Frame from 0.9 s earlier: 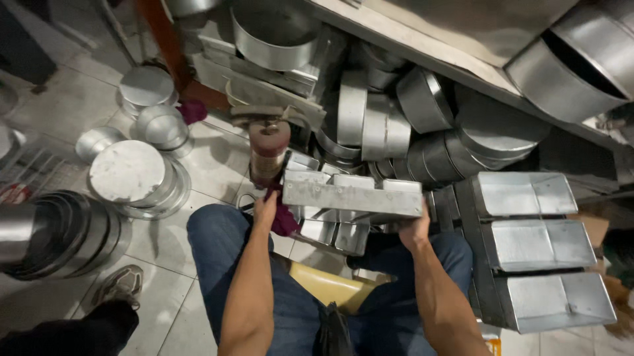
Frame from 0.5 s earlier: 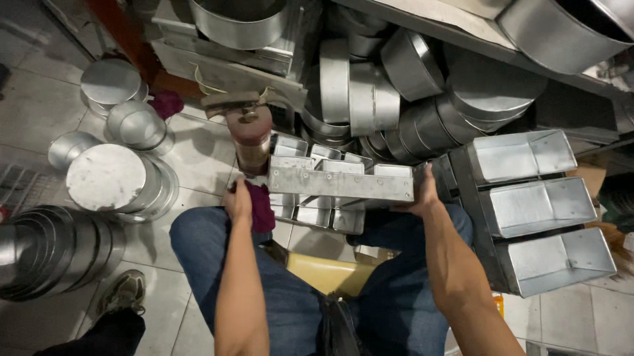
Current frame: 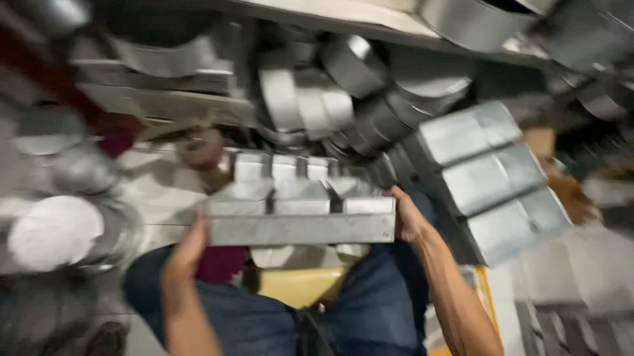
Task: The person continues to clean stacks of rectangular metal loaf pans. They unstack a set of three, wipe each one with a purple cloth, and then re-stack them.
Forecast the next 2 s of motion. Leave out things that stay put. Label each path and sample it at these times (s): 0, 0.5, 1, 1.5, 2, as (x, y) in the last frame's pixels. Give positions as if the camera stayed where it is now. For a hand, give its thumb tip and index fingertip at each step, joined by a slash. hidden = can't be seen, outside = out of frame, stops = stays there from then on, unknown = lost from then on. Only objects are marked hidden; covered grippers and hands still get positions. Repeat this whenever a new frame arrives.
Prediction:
three-compartment metal loaf pan set: (301, 213) (480, 187) (588, 179) (540, 171) (538, 169)
purple cloth: (220, 263) (329, 200) (471, 197) (442, 195) (443, 193)
left hand: (207, 210)/(202, 228) (331, 181)/(324, 151) (535, 169)/(467, 129) (481, 168)/(436, 140) (483, 166)/(439, 141)
right hand: (382, 201)/(375, 211) (535, 311)/(518, 294) (571, 299)/(618, 281) (540, 268)/(591, 255) (537, 268)/(590, 254)

